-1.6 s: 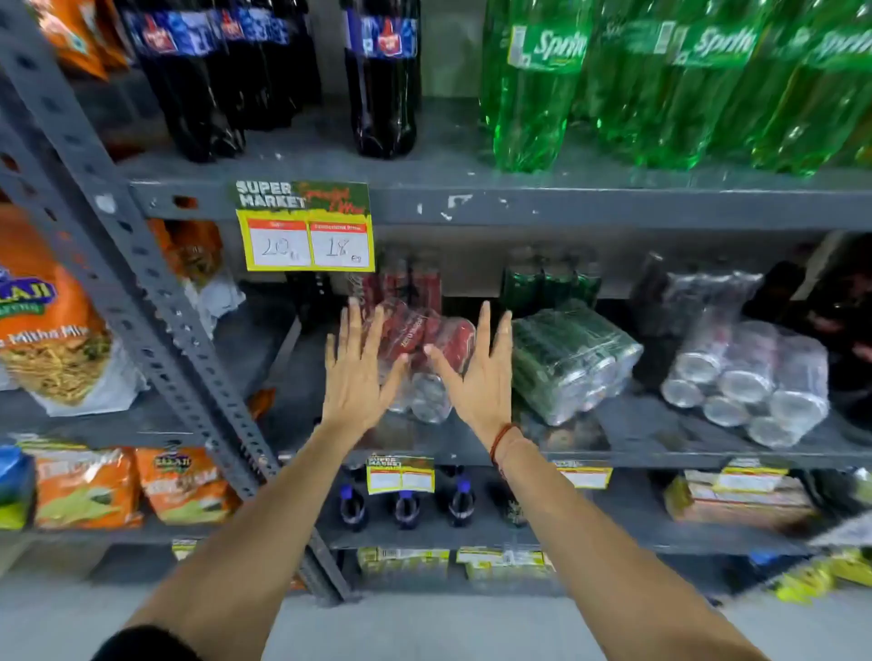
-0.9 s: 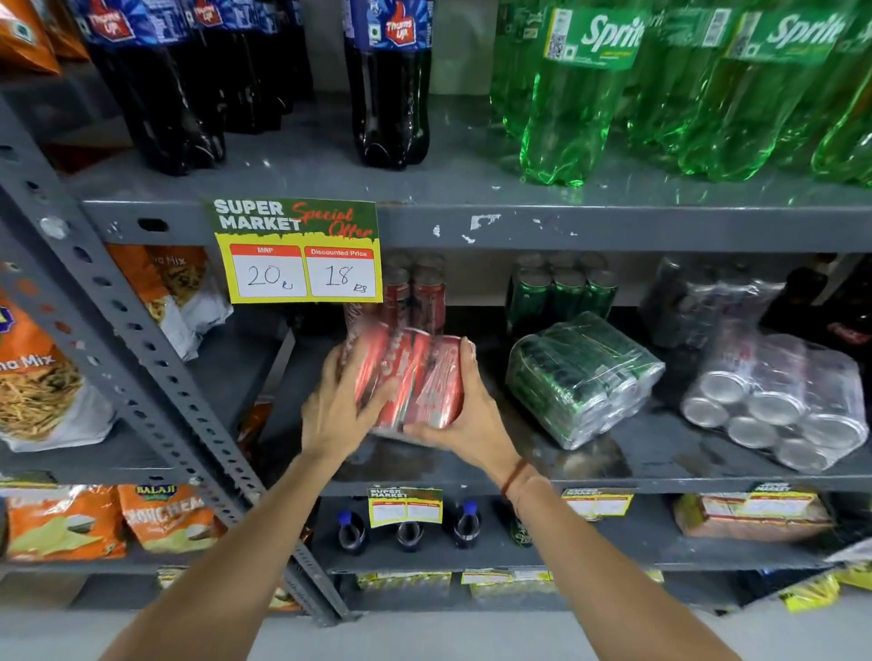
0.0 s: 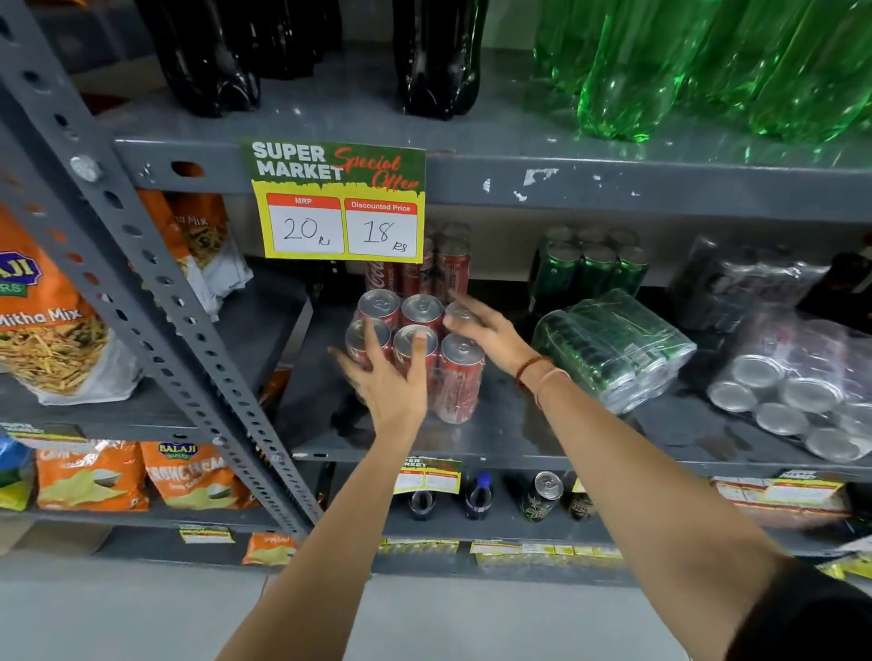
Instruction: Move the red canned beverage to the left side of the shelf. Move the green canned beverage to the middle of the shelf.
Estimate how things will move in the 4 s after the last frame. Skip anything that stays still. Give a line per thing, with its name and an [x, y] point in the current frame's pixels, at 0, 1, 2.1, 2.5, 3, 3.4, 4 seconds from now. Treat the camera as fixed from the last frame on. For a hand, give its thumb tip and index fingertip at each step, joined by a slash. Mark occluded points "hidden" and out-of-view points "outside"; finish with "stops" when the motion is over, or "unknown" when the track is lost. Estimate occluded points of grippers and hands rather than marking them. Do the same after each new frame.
red Coca-Cola can six-pack: [417, 352] [406, 352] [376, 359] stops
green Sprite can six-pack: [612, 350] [612, 350] [612, 350] [621, 356] [651, 356] [644, 372] [644, 369]
left hand: [430, 333]/[372, 316] [470, 376]/[383, 334] [606, 320]/[549, 274] [656, 356]/[535, 310] [633, 411]/[583, 305] [622, 431]/[568, 347] [636, 336]/[589, 302]
right hand: [441, 319]/[451, 294] [409, 323]/[421, 291] [630, 296]/[669, 276] [639, 337]/[654, 310] [652, 394]/[720, 336] [665, 430]/[717, 379] [683, 353]/[679, 330]

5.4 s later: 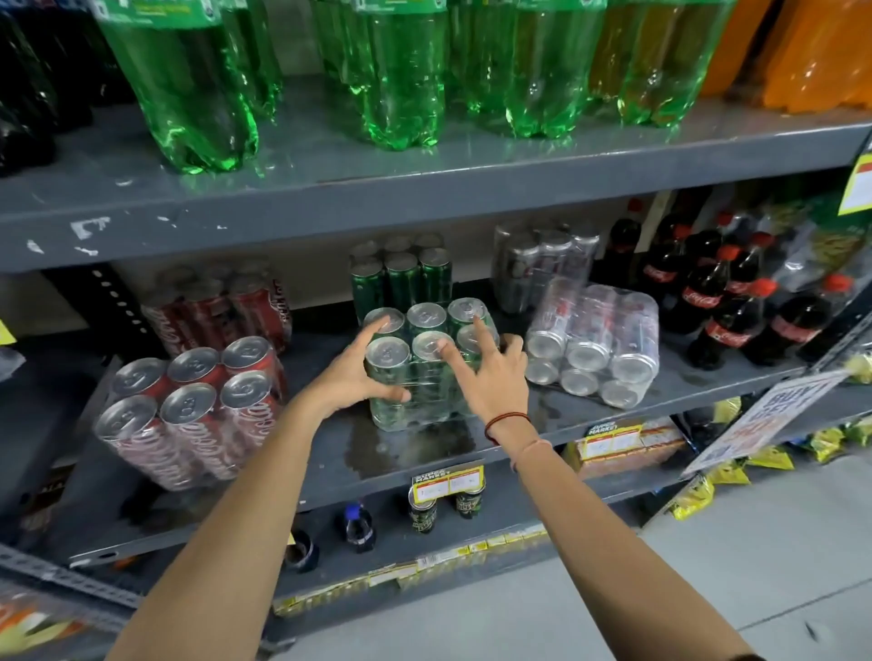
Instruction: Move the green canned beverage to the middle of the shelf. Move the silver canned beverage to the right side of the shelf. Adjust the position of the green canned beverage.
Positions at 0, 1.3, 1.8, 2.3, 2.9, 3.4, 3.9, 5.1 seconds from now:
silver Diet Coke can six-pack: [594, 342] [602, 332] [615, 330] [618, 335] [595, 337] [592, 326] [599, 344] [605, 352]
left hand: [414, 395]/[390, 318] [594, 365]/[550, 305] [603, 354]/[559, 310] [593, 299]/[582, 278] [670, 350]/[578, 308] [595, 348]/[570, 280] [607, 374]/[580, 297] [607, 359]/[566, 276]
right hand: [443, 342]/[477, 315] [612, 365]/[674, 301] [670, 301]/[681, 276] [665, 331]/[652, 320] [607, 292]/[608, 273] [618, 292]/[632, 285] [635, 313]/[653, 288] [652, 296]/[675, 272]

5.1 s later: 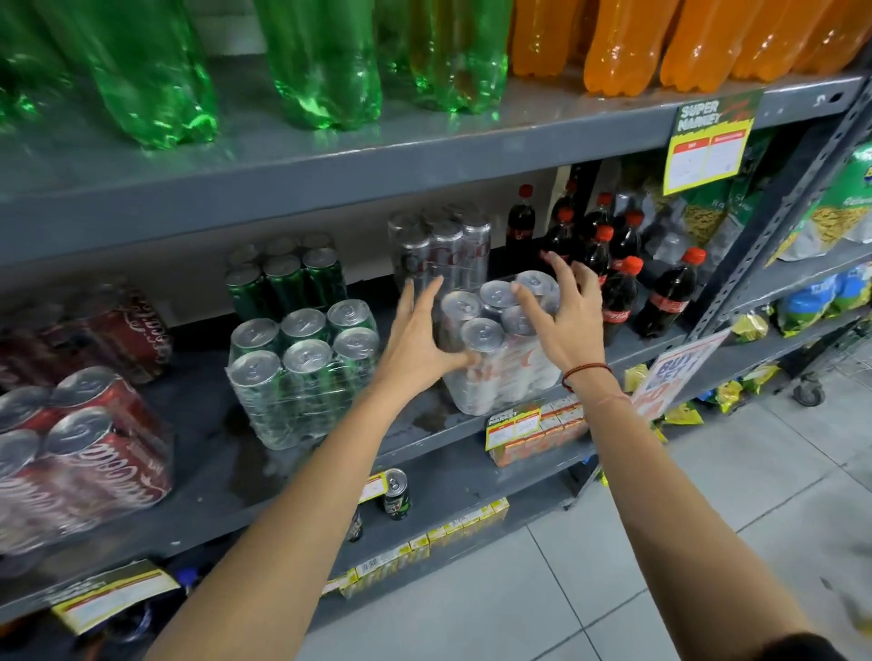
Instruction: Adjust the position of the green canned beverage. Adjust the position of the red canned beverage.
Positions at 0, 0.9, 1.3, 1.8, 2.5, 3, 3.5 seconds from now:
red Coca-Cola can six-pack: [75, 457] [75, 457] [75, 457] [75, 457] [144, 430] [156, 442] [152, 450]
green Sprite can six-pack: [305, 371] [313, 388] [315, 406] [311, 411] stops
silver Diet Coke can six-pack: [500, 341] [520, 334] stops
left hand: [482, 352]/[438, 271] [318, 410]/[263, 335] [321, 434]/[265, 350] [318, 438]/[262, 352] [3, 496]/outside [0, 531]/outside outside
right hand: [517, 285]/[546, 259] [303, 368]/[340, 317] [309, 385]/[343, 330] [308, 386]/[344, 331] outside/[78, 374] outside/[68, 398] outside/[51, 410]

